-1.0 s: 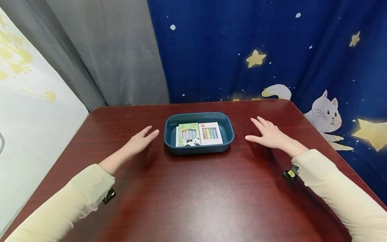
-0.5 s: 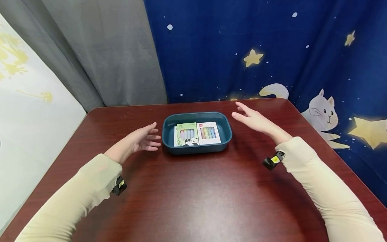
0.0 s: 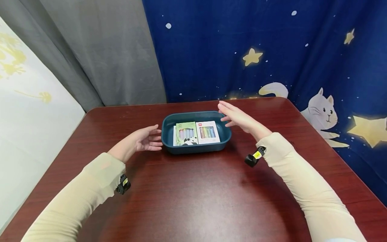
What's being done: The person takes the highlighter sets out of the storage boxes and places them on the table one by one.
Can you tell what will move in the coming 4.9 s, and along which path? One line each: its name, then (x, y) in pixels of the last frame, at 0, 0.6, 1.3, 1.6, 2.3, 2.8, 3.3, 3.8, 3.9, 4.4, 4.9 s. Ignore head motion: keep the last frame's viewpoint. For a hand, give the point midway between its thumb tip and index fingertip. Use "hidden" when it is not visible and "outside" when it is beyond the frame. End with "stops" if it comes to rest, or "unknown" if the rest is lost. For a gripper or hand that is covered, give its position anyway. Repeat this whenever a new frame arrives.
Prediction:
green panda highlighter box: (187, 134) (187, 134) (187, 134) (184, 133) (180, 134) (180, 134) (179, 133) stops
right hand: (216, 104) (198, 111) (194, 116) (192, 117) (186, 120) (187, 121) (186, 120) (187, 126) (186, 127) (181, 129) (185, 127)

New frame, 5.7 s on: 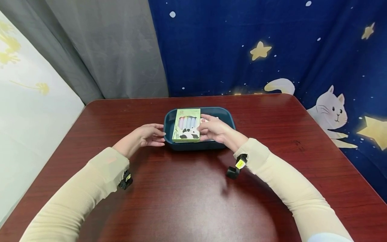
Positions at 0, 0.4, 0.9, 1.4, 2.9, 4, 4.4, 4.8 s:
green panda highlighter box: (187, 124) (185, 138) (178, 163) (173, 175) (170, 182) stops
right hand: (196, 122) (194, 135) (185, 156) (179, 169) (183, 179) (194, 142) (202, 120) (211, 112)

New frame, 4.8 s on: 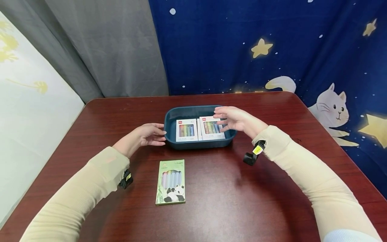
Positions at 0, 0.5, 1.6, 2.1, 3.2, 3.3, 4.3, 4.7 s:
white highlighter box: (212, 128) (212, 128) (191, 130) (184, 129) (182, 127) (182, 127) (183, 121) (191, 119)
right hand: (212, 110) (215, 113) (195, 119) (193, 120) (188, 122) (187, 122) (189, 119) (197, 116)

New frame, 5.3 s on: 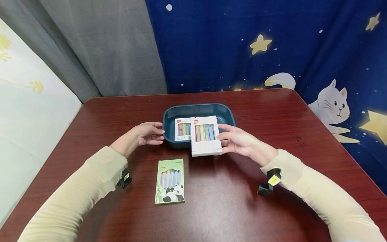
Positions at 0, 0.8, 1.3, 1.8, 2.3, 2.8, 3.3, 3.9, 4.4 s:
white highlighter box: (206, 134) (208, 169) (201, 174) (199, 176) (198, 177) stops
right hand: (212, 131) (214, 164) (208, 171) (207, 171) (206, 172) (204, 173) (204, 173) (205, 175) (210, 129)

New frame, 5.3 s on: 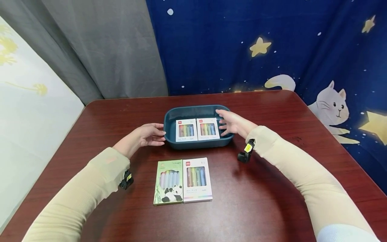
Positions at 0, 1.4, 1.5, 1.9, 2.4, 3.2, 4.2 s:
white highlighter box: (208, 129) (205, 128) (205, 128) (205, 127) (210, 121) (225, 129) (233, 168)
right hand: (215, 113) (207, 123) (207, 123) (207, 124) (213, 115) (229, 122) (236, 158)

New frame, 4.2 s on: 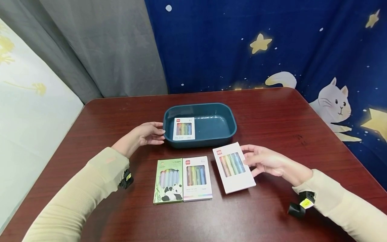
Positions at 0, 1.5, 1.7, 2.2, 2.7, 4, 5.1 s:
white highlighter box: (233, 167) (224, 175) stops
right hand: (236, 157) (229, 164) (228, 165) (228, 166) (228, 163) (206, 106) (196, 114)

